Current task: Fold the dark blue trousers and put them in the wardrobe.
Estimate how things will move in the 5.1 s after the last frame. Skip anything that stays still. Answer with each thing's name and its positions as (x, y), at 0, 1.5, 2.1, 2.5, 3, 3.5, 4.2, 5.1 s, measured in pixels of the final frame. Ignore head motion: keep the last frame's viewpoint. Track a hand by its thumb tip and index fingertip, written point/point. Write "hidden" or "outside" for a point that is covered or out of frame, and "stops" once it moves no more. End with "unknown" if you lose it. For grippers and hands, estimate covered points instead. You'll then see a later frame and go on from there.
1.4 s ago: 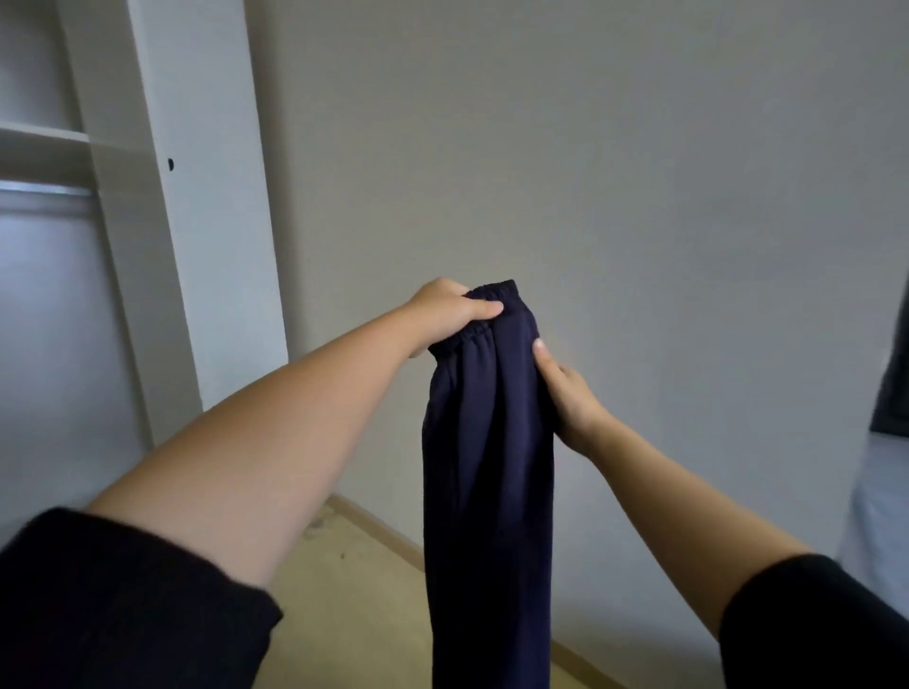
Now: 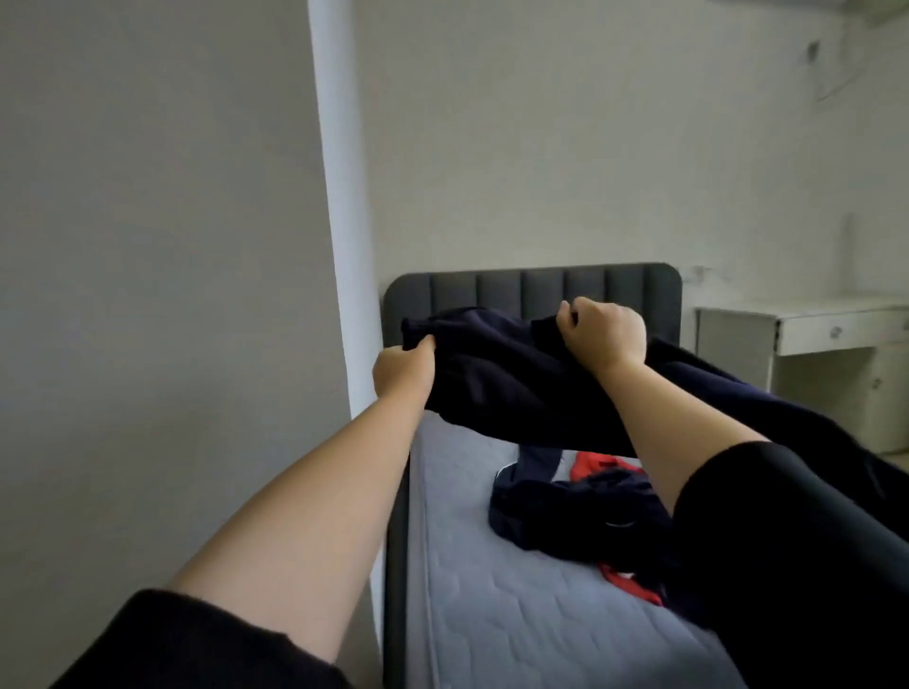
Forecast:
dark blue trousers with white side stripes: (596, 391) outside outside outside outside outside outside outside
left hand: (426, 336)/(430, 358) outside outside/(431, 663) outside outside outside outside outside
right hand: (568, 302)/(579, 329) outside outside outside outside outside outside outside

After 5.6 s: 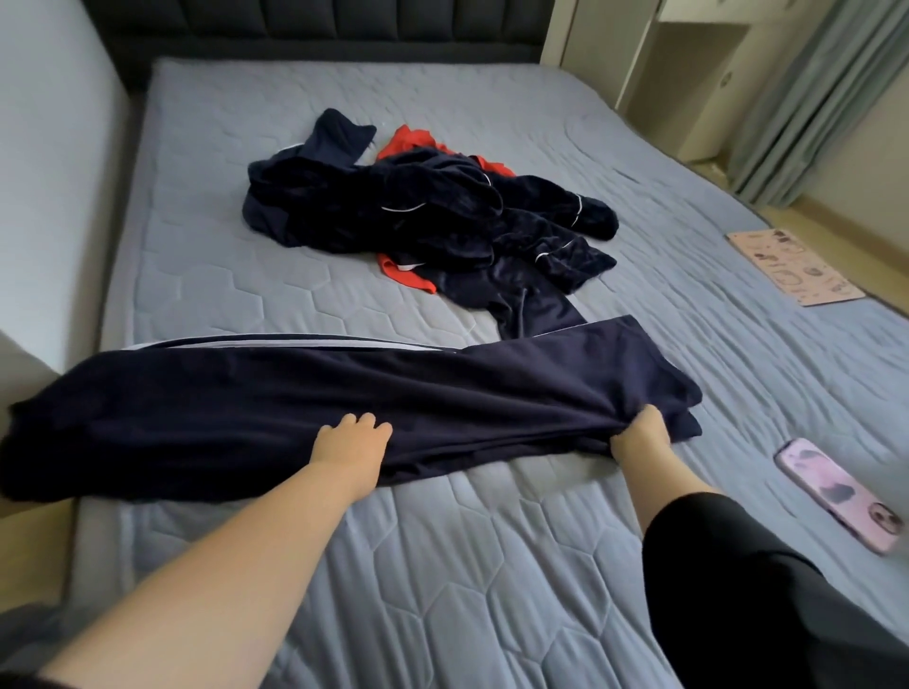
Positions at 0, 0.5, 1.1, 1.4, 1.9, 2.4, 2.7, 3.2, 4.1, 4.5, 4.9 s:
dark blue trousers with white side stripes: (362, 409) (370, 410) (371, 414) (364, 419) (362, 424) (359, 410) (366, 418) (362, 413) (280, 407) (360, 402) (366, 398)
left hand: (363, 460)/(382, 428) (345, 455)/(365, 445) (343, 391)/(344, 367) (285, 351)/(300, 341) (285, 362)/(282, 367) (322, 374)/(320, 336) (341, 423)/(351, 382) (157, 427)/(153, 391) (24, 393)/outside (174, 410)/(175, 376) (186, 372)/(181, 375)
right hand: (632, 405)/(632, 412) (654, 430)/(649, 434) (529, 365)/(524, 336) (501, 362)/(489, 357) (512, 358)/(501, 364) (471, 343)/(483, 323) (500, 393)/(530, 378) (271, 389)/(310, 362) (231, 371)/(238, 368) (332, 345)/(341, 373) (274, 385)/(282, 388)

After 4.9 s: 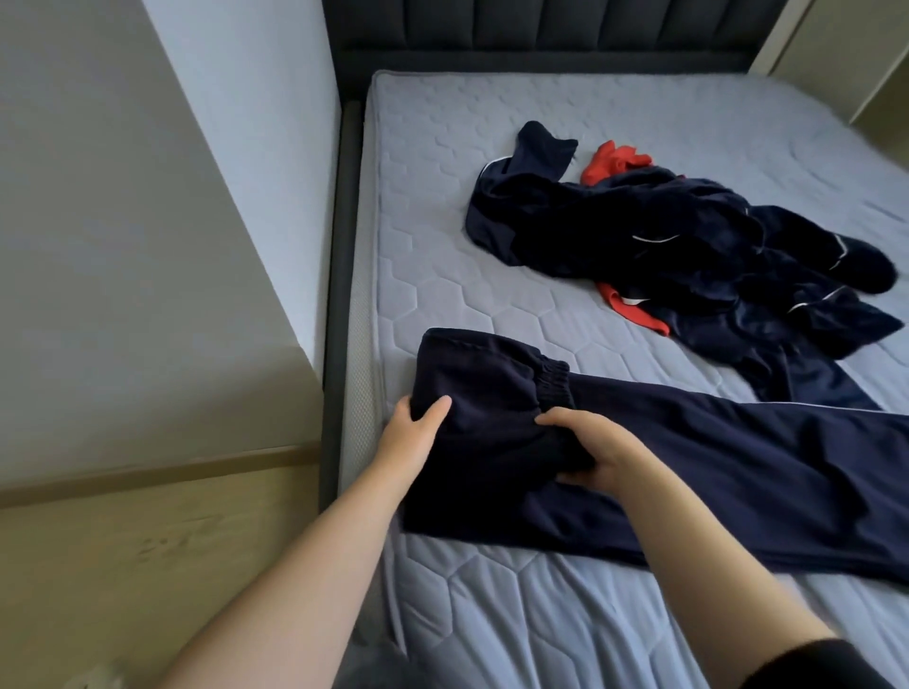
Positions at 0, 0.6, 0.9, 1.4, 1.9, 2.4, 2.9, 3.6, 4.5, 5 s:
dark blue trousers with white side stripes: (639, 462) (646, 472) (619, 466) (529, 467) (568, 462) (561, 466) (556, 466) (459, 463) (498, 456) (503, 459)
left hand: (447, 395)/(428, 392) (460, 414)/(448, 424) (423, 401)/(412, 412) (306, 389)/(297, 391) (477, 451)/(469, 411) (488, 447)/(485, 397) (460, 444)/(416, 391) (363, 418)/(327, 404) (433, 437)/(427, 404) (475, 440)/(468, 388)
right hand: (529, 424)/(533, 427) (536, 452)/(562, 409) (502, 447)/(531, 405) (351, 445)/(373, 404) (540, 418)/(536, 426) (516, 463)/(527, 445) (512, 446)/(528, 400) (386, 455)/(407, 425) (485, 448)/(476, 429) (504, 467)/(484, 467)

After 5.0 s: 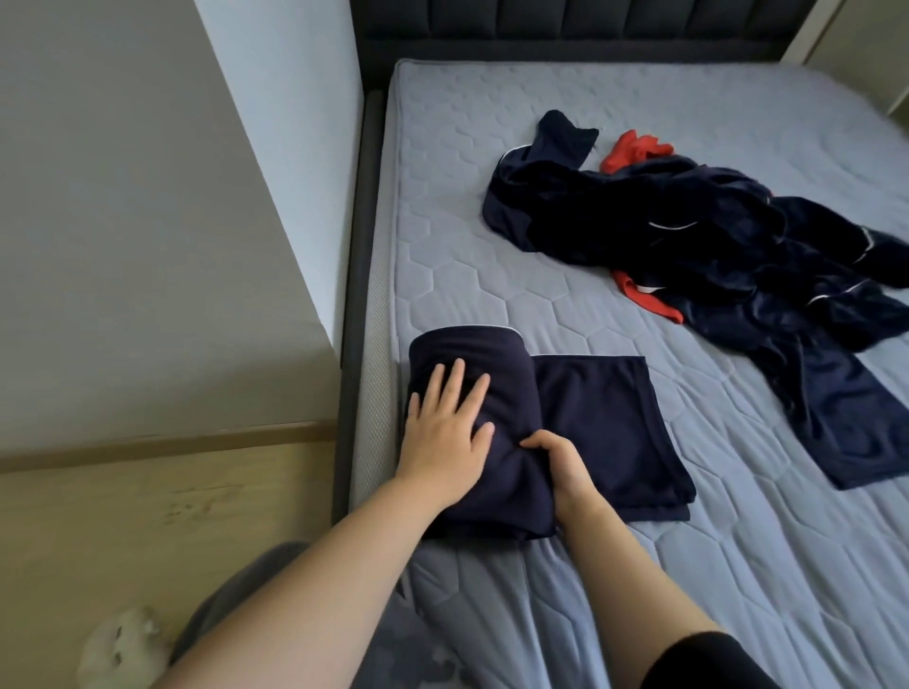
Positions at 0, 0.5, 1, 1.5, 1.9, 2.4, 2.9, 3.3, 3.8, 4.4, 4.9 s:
dark blue trousers with white side stripes: (511, 433) (482, 427) (476, 424) (474, 422) (492, 431) (501, 429) (537, 419) (555, 425) (541, 463) stops
left hand: (485, 415)/(479, 364) (420, 395)/(401, 352) (395, 372)/(381, 340) (424, 371)/(409, 335) (417, 402)/(383, 372) (459, 413)/(445, 409) (514, 392)/(517, 390) (535, 430)/(523, 383) (509, 400)/(472, 374) (460, 399)/(458, 425) (472, 372)/(451, 394)
right hand: (512, 442)/(493, 440) (456, 390)/(449, 378) (475, 362)/(461, 373) (464, 341)/(454, 353) (501, 397)/(498, 414) (510, 414)/(511, 410) (559, 422)/(549, 433) (574, 404)/(578, 419) (559, 425)/(542, 412) (612, 410)/(607, 432) (607, 394)/(610, 414)

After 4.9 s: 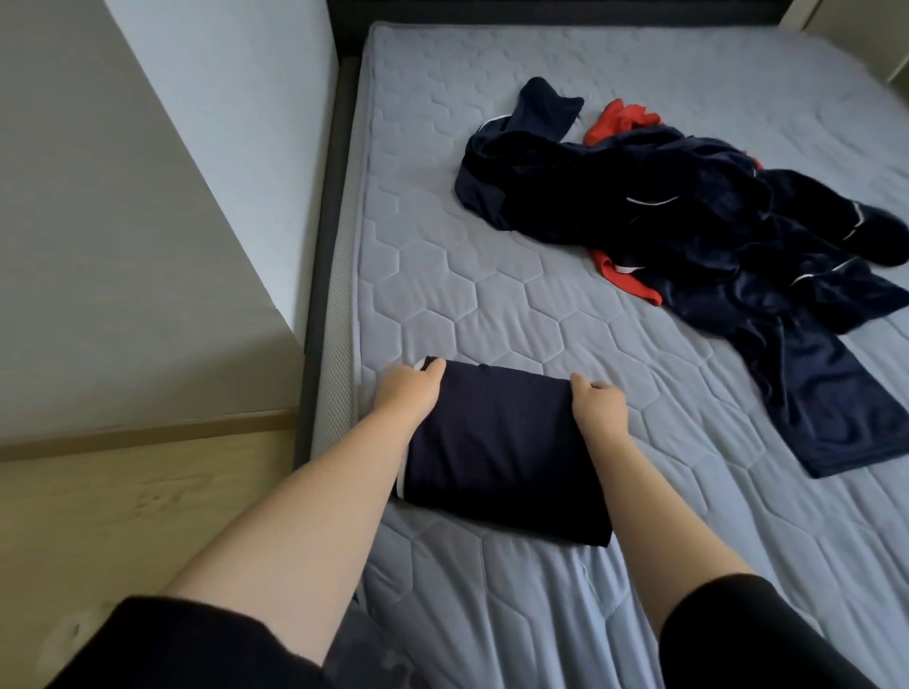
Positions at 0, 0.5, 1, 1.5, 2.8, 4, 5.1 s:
left hand: (436, 359)/(416, 382) (417, 367)/(416, 353) (484, 428)/(486, 383) (479, 503)/(485, 431) unknown
right hand: (578, 381)/(580, 402) (595, 383)/(604, 358) (574, 427)/(589, 398) (539, 569)/(530, 469) outside unknown

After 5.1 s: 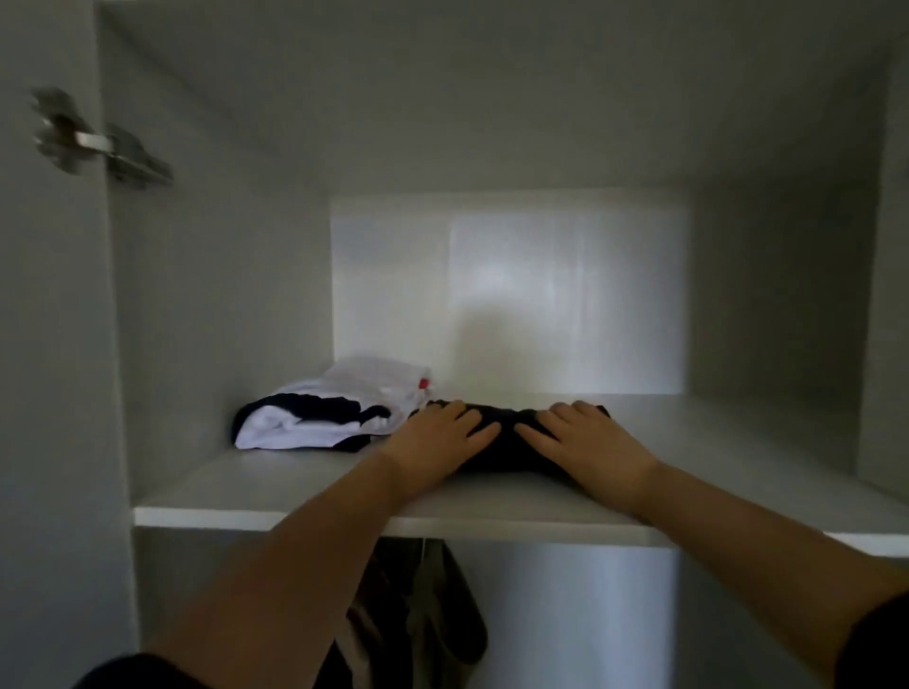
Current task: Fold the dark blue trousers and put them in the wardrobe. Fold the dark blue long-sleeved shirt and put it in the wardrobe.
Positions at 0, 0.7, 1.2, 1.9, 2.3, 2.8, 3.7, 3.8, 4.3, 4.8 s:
dark blue trousers with white side stripes: (506, 436) (487, 387) (484, 387) (484, 387) (484, 387) hidden hidden hidden hidden hidden
left hand: (450, 440)/(496, 408) (470, 412)/(471, 380) (482, 420)/(473, 383) outside/(897, 685) unknown
right hand: (572, 460)/(528, 420) (522, 402)/(515, 388) (516, 410)/(511, 379) outside unknown

